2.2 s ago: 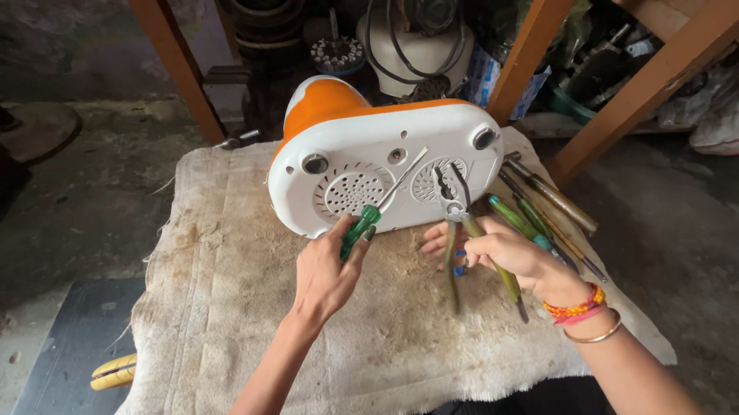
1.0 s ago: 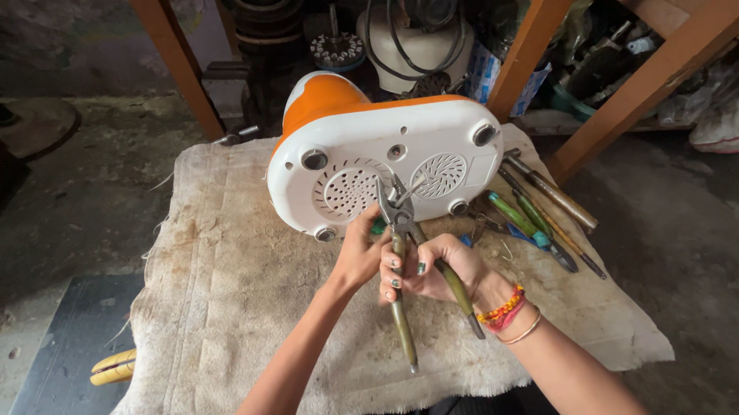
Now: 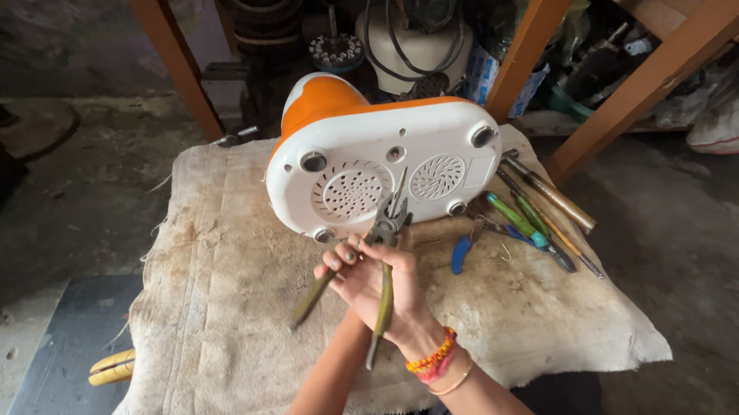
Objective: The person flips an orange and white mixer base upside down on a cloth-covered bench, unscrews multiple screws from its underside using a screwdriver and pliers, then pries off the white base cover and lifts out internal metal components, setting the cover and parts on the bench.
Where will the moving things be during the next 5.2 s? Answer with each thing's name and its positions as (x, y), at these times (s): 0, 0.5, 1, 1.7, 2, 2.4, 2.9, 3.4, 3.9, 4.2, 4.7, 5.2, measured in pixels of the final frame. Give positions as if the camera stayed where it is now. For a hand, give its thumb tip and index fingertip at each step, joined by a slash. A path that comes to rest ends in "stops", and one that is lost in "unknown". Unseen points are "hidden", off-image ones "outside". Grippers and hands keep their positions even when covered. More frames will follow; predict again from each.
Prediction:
green-handled screwdriver: (395, 205) (395, 202) (381, 210) (360, 222) (370, 234) (366, 227) (371, 215) (380, 219) (389, 215) (393, 199) (426, 137) (448, 115)
pliers with olive-green handles: (376, 246) (378, 245) (389, 235) (421, 242) (427, 242) (450, 255) (454, 262) stops
left hand: (338, 258)/(334, 263) (318, 273)/(347, 258) (354, 231)/(358, 231) (388, 230)/(379, 207) (381, 243)/(371, 207) (380, 227)/(383, 213) (366, 221)/(381, 197) (376, 220)/(388, 203) (380, 221)/(391, 205) (402, 206)/(409, 202) (443, 148)/(416, 139) (385, 145)/(379, 83)
right hand: (368, 244)/(367, 252) (356, 250)/(363, 244) (371, 244)/(381, 224) (430, 258)/(437, 253) (437, 255)/(439, 246) (435, 243)/(426, 210) (517, 164)/(501, 166) (470, 191)/(455, 191) (445, 190)/(431, 193) (420, 205)/(415, 176) (426, 176)/(430, 143) (453, 133)/(461, 115)

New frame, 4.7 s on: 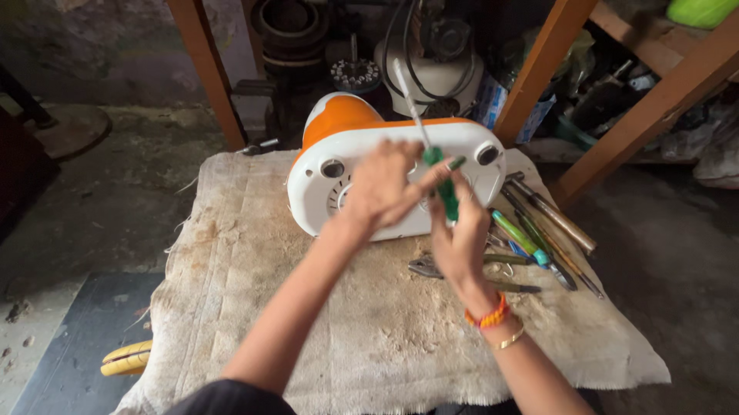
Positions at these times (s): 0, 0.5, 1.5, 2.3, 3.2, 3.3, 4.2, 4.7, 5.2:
green-handled screwdriver: (434, 158) (456, 139) (453, 167) (443, 172) (427, 165) (428, 162) (431, 157) (425, 150) (424, 157)
orange and white mixer base: (395, 171) (398, 164) (392, 158) (394, 161) (390, 155) stops
left hand: (450, 168)/(425, 159) (395, 164)/(393, 107) (383, 152)/(384, 106) (394, 159)/(388, 106) (384, 158)/(384, 104) (384, 157)/(384, 104) (373, 162)/(384, 99) stops
right hand: (433, 194)/(438, 163) (459, 155)/(468, 139) (465, 180)/(472, 173) (447, 186)/(455, 178) (418, 175)/(432, 165) (428, 172)/(436, 175) (442, 184)/(424, 160) (421, 159)/(429, 153) (423, 169)/(437, 166)

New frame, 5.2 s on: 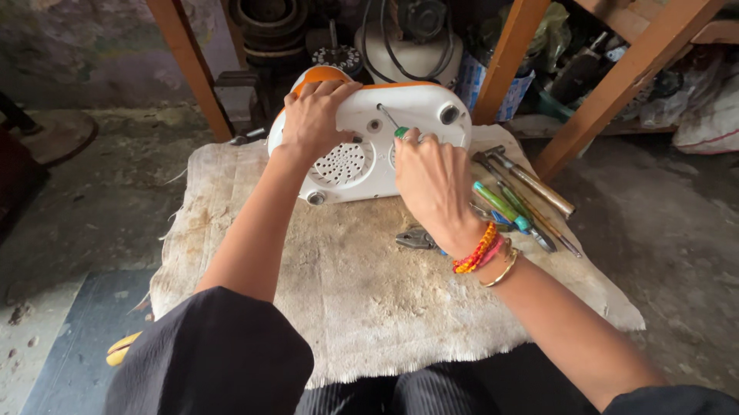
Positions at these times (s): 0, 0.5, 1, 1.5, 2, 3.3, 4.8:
green-handled screwdriver: (402, 134) (406, 148) (405, 139) (403, 131) (404, 129) (402, 132) (399, 134)
left hand: (353, 144)/(357, 84) (355, 142)/(359, 83) (353, 144)/(358, 83) (353, 144)/(358, 83) (354, 145)/(358, 85) (330, 117)/(326, 92) (328, 115)/(327, 92)
right hand: (402, 145)/(416, 143) (402, 157)/(406, 141) (374, 159)/(402, 140) (401, 156)/(398, 139) (398, 147)/(402, 126) (393, 147)/(409, 137) (400, 161)/(395, 146)

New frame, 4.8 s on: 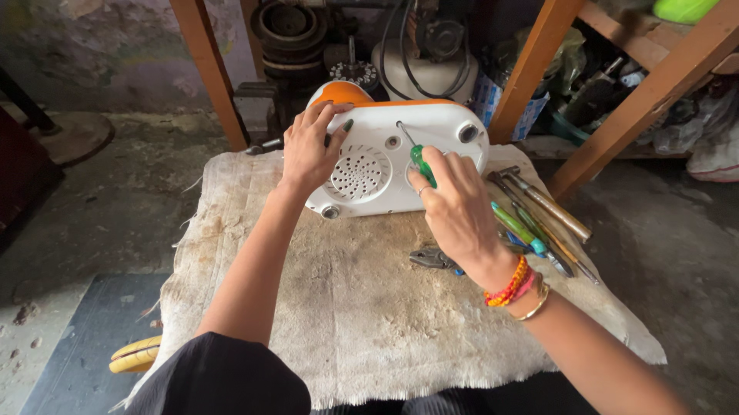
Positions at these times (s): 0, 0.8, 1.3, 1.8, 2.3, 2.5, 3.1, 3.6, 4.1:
right hand: (419, 180)/(414, 165) (406, 176)/(423, 133) (427, 182)/(406, 160) (422, 175)/(420, 159) (421, 169)/(434, 149) (422, 179)/(413, 163) (426, 177)/(421, 157) (421, 172)/(433, 154) (424, 180)/(437, 161)

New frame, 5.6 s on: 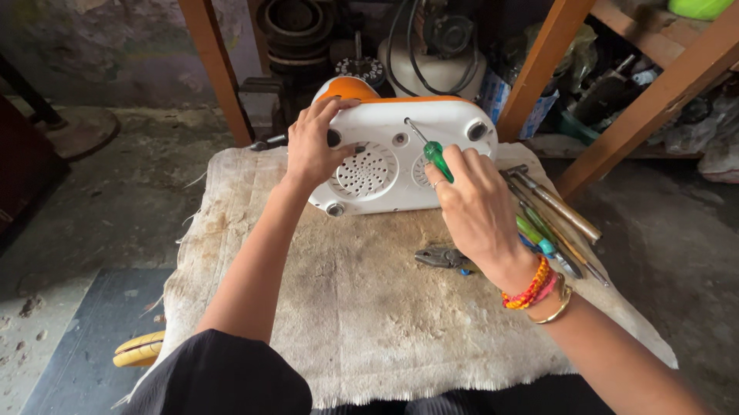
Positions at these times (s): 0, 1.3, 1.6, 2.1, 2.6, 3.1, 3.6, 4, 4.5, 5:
right hand: (436, 182)/(434, 165) (429, 173)/(430, 142) (434, 166)/(445, 147) (443, 173)/(461, 155) (426, 181)/(440, 147) (442, 186)/(427, 171) (444, 178)/(430, 157) (447, 176)/(432, 158) (431, 172)/(443, 153) (423, 180)/(440, 143)

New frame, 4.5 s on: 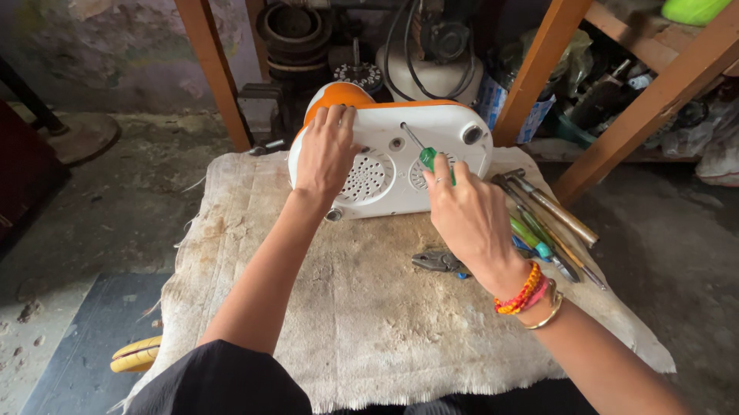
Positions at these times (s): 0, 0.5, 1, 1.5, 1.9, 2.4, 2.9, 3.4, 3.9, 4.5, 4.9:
left hand: (358, 151)/(349, 108) (361, 148)/(351, 105) (341, 169)/(301, 132) (328, 191)/(309, 180) (329, 191)/(306, 178) (326, 191)/(304, 179) (329, 192)/(296, 174) (365, 161)/(342, 80) (349, 162)/(344, 97) (351, 162)/(353, 97) (351, 162)/(355, 97)
right hand: (428, 176)/(440, 158) (420, 185)/(436, 148) (443, 168)/(434, 149) (435, 180)/(443, 165) (420, 186)/(434, 164) (420, 186)/(420, 158) (444, 188)/(430, 172) (447, 179)/(430, 153) (429, 183)/(442, 161) (430, 166)/(443, 150) (418, 177)/(430, 145)

